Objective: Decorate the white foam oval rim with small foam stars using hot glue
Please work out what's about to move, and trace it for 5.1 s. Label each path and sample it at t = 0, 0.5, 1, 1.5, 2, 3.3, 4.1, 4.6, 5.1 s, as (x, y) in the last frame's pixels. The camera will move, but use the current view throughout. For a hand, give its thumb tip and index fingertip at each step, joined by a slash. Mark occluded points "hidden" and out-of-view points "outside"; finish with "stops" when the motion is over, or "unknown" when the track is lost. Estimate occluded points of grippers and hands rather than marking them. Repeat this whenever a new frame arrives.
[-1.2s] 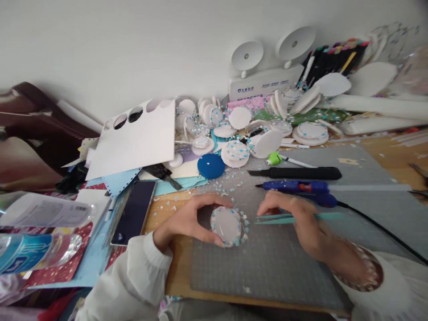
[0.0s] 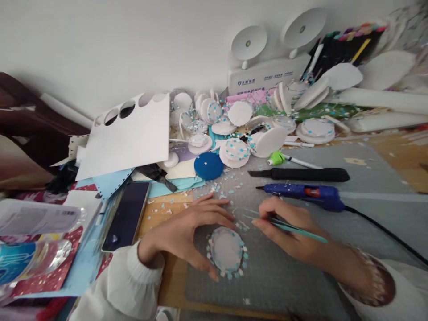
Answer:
teal tweezers: (288, 226) (282, 238) (268, 242) (275, 242) (270, 240) (275, 243) (270, 237) (237, 234) (210, 232)
small white foam star: hidden hidden hidden hidden hidden (232, 217) (247, 212) (224, 199) (205, 188)
left hand: (216, 285)/(239, 234) (216, 202)/(215, 217) (213, 196)/(208, 218) (224, 210)/(225, 213) (221, 207)/(228, 207) (230, 220)/(234, 223) (230, 216)/(230, 221) (228, 217)/(222, 238) (208, 197)/(209, 212)
right hand: (256, 221)/(264, 224) (256, 224)/(260, 229) (250, 227)/(249, 235) (253, 227)/(257, 236) (251, 224)/(252, 231) (253, 230)/(260, 234) (268, 236)/(272, 259) (230, 251)/(233, 254) (261, 258)/(248, 259)

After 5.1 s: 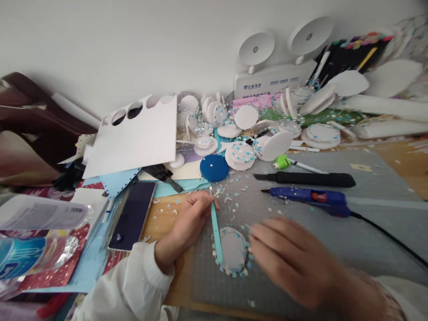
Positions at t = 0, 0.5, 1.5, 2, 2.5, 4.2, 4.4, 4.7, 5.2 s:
teal tweezers: (217, 232) (219, 244) (222, 243) (222, 243) (222, 243) (233, 242) (238, 245) (243, 260) (301, 216)
blue hot glue gun: (312, 197) (312, 197) (303, 197) (301, 200) (303, 201) (296, 192) stops
small white foam star: (211, 189) (229, 203) (239, 206) (239, 208) (239, 208) (226, 197) (226, 198) (234, 205) (251, 219)
left hand: (215, 198)/(215, 213) (231, 208)/(225, 227) (236, 217)/(223, 229) (237, 219)/(222, 231) (237, 219)/(222, 231) (229, 206)/(235, 221) (228, 204)/(235, 221) (235, 211)/(220, 231) (239, 224)/(234, 232)
right hand: (270, 259)/(256, 259) (333, 216)/(338, 200) (292, 202)/(316, 230) stops

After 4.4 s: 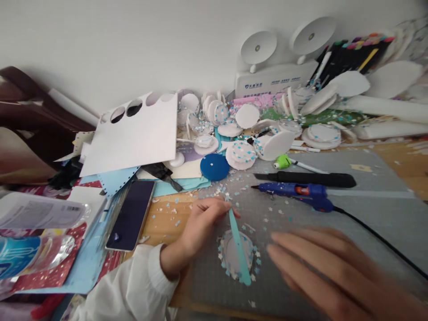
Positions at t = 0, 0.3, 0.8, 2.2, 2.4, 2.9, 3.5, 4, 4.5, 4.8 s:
white foam oval with star-decorated rim: (237, 254) (237, 254) (237, 254) (237, 254) (237, 254) (242, 237) (240, 229) (240, 233) (241, 232) (242, 221)
teal tweezers: (239, 245) (245, 260) (304, 216) (283, 214) (284, 214) (291, 212) (284, 222) (283, 220) (284, 218) (290, 214)
small white foam star: (227, 197) (235, 204) (252, 218) (246, 226) (246, 226) hidden hidden hidden hidden hidden
left hand: (229, 204)/(236, 220) (237, 210)/(221, 230) (240, 224)/(234, 232) (240, 226)/(236, 233) (238, 225)/(235, 233) (238, 221)/(234, 229) (237, 212)/(229, 222) (239, 217)/(238, 224) (239, 215)/(241, 223) (252, 264)/(246, 201)
right hand: (300, 285)/(272, 271) (251, 249)/(231, 235) (276, 216)/(275, 214) (263, 220)/(266, 218) (264, 219)/(267, 217) (274, 216)/(272, 218) (255, 226)/(255, 227) (255, 229)/(258, 240) (255, 227)/(258, 237) (258, 219)/(261, 230)

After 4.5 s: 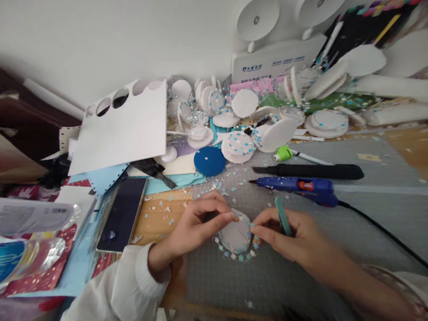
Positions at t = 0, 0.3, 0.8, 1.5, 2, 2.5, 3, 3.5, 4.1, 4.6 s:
white foam oval with star-decorated rim: (236, 235) (237, 222) (237, 224) (238, 234) (238, 237) (218, 218) (217, 223) (203, 223) (233, 244) (217, 223)
teal tweezers: (283, 217) (290, 212) (293, 224) (274, 246) (329, 265) (324, 237) (292, 239) (287, 257) (308, 257) (386, 252)
left hand: (233, 216)/(237, 223) (247, 269)/(241, 200) (250, 258)/(239, 205) (257, 264)/(244, 215) (257, 275)/(245, 215) (216, 236)/(221, 197) (202, 234)/(217, 199) (178, 205)/(214, 204) (203, 216)/(239, 214) (190, 206)/(219, 196)
right hand: (252, 226)/(255, 237) (254, 219)/(258, 229) (260, 220)/(258, 213) (264, 238)/(251, 235) (281, 235)/(263, 231) (299, 218)/(285, 231) (268, 227)/(270, 225) (288, 243)/(281, 256) (267, 236)/(259, 238) (323, 211)/(320, 209)

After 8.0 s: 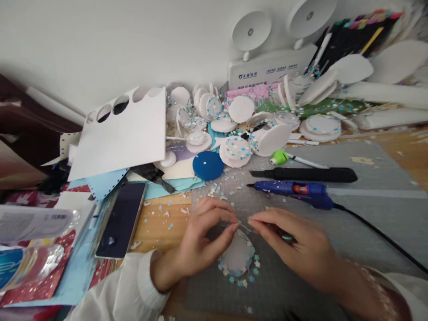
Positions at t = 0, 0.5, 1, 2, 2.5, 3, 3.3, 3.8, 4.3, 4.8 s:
teal tweezers: (287, 237) (350, 262) (327, 256) (291, 247) (336, 239) (277, 243) (239, 230) (224, 243) (219, 236) (220, 235)
blue hot glue gun: (294, 191) (294, 191) (294, 191) (294, 191) (294, 191) (294, 191) (294, 191) (294, 191) (286, 187) (294, 189)
small light blue foam star: hidden hidden hidden (234, 221) (272, 189) (248, 208) (220, 203) (214, 194) (224, 197) (228, 198)
left hand: (236, 226)/(239, 227) (222, 214)/(224, 215) (221, 211)/(223, 214) (242, 235)/(250, 226) (212, 193)/(214, 197) (217, 211)/(227, 216) (241, 230)/(240, 245) (224, 213)/(221, 231) (223, 212)/(217, 225) (226, 212)/(218, 223)
right hand: (257, 224)/(250, 225) (310, 221)/(281, 213) unknown

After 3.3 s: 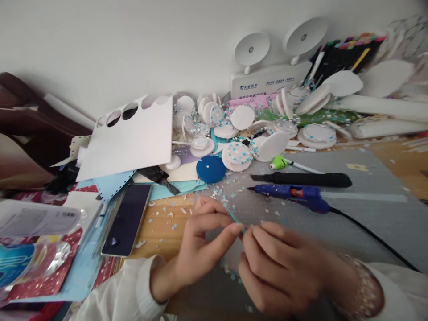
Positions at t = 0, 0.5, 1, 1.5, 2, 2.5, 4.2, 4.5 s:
teal tweezers: (241, 227) (226, 239) (221, 234) (223, 233) (223, 234) (223, 233) (220, 234) (223, 238)
small light blue foam star: (223, 202) (218, 194) (227, 198) (230, 199) (232, 203) (232, 203) (214, 191) (215, 192)
left hand: (242, 226)/(241, 241) (227, 211)/(224, 228) (225, 212)/(220, 224) (228, 213)/(221, 223) (228, 218)/(223, 225) (229, 217)/(224, 225) (217, 205)/(219, 220) (219, 207)/(215, 224)
right hand: (254, 266)/(243, 267) (298, 249)/(296, 249) (294, 206)/(299, 207) (282, 202)/(295, 208) (281, 205)/(292, 210) (283, 205)/(295, 211) (321, 252)/(308, 230) (236, 248)/(216, 230)

